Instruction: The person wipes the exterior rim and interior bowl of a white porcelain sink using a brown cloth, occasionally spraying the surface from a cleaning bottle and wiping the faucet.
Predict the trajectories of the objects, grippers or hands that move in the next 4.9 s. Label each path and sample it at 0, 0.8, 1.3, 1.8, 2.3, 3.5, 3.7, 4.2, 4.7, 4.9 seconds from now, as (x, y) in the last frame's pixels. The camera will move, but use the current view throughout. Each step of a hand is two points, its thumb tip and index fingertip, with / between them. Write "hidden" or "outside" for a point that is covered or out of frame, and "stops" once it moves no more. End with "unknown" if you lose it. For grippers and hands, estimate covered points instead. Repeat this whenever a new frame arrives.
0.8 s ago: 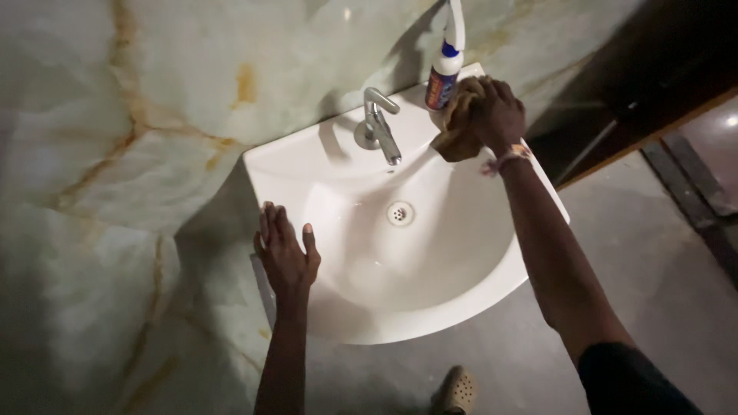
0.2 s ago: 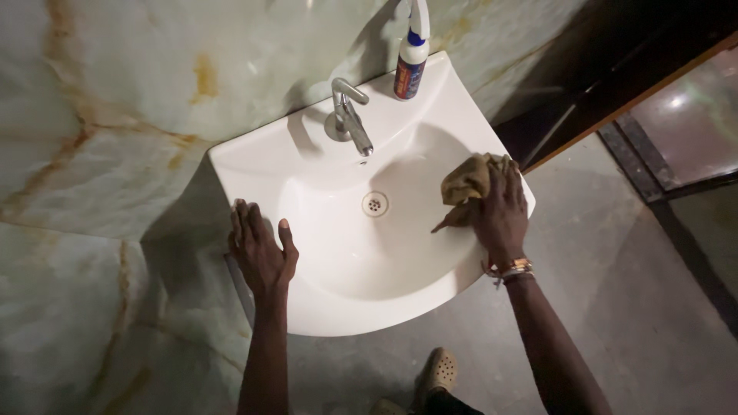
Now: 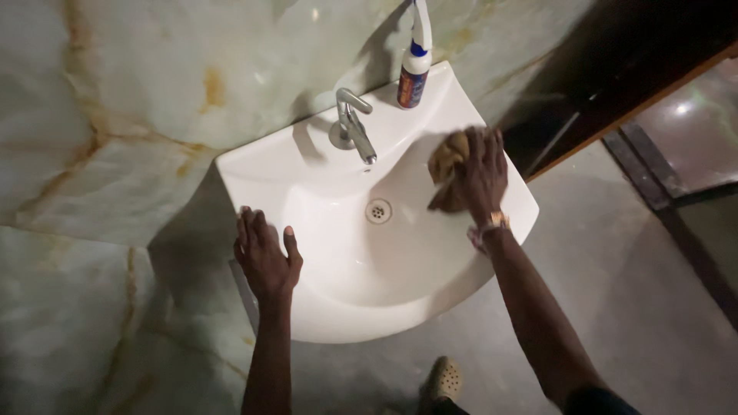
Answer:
brown cleaning cloth: (453, 171) (395, 209) (417, 199) (417, 199) (412, 188) (397, 209) (395, 215) (419, 179) (405, 183) (385, 199)
left hand: (287, 227)/(258, 212) (290, 227)/(260, 211) (296, 226)/(259, 207) (320, 231)/(306, 208) (450, 211)/(422, 179) (401, 209)/(392, 197) (393, 195)/(390, 192) (453, 179)/(422, 160) (419, 200)/(404, 180) (401, 214)/(386, 193)
right hand: (456, 165)/(467, 130) (403, 214)/(389, 183) (503, 180)/(515, 169) (503, 180)/(520, 187) (507, 177)/(523, 185) (507, 176)/(522, 186) (508, 177)/(521, 189) (508, 178)/(524, 186) (511, 177)/(529, 180) (511, 177)/(530, 180)

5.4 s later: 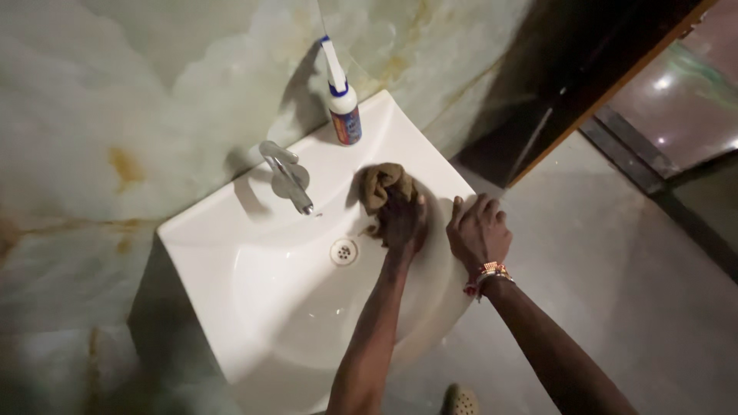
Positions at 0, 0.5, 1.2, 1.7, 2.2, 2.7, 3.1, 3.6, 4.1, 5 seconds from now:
brown cleaning cloth: (389, 196) (414, 263) (421, 182) (402, 156) (393, 163) (302, 257) (331, 292) (397, 275) (314, 265) (456, 242)
left hand: (421, 203)/(395, 184) (430, 291)/(429, 263) (439, 201)/(428, 174) (390, 188)/(387, 149) (396, 180)/(406, 151) (302, 270)/(311, 255) (348, 320)/(336, 293) (392, 303)/(379, 282) (318, 283)/(316, 254) (454, 252)/(447, 226)
right hand: (458, 200)/(479, 204) (465, 202)/(481, 200) (467, 198)/(481, 200) (469, 196)/(484, 202) (468, 195)/(483, 203) (466, 193)/(484, 202) (466, 192)/(485, 199) (464, 192)/(479, 196) (461, 210)/(484, 190) (490, 188)/(489, 197)

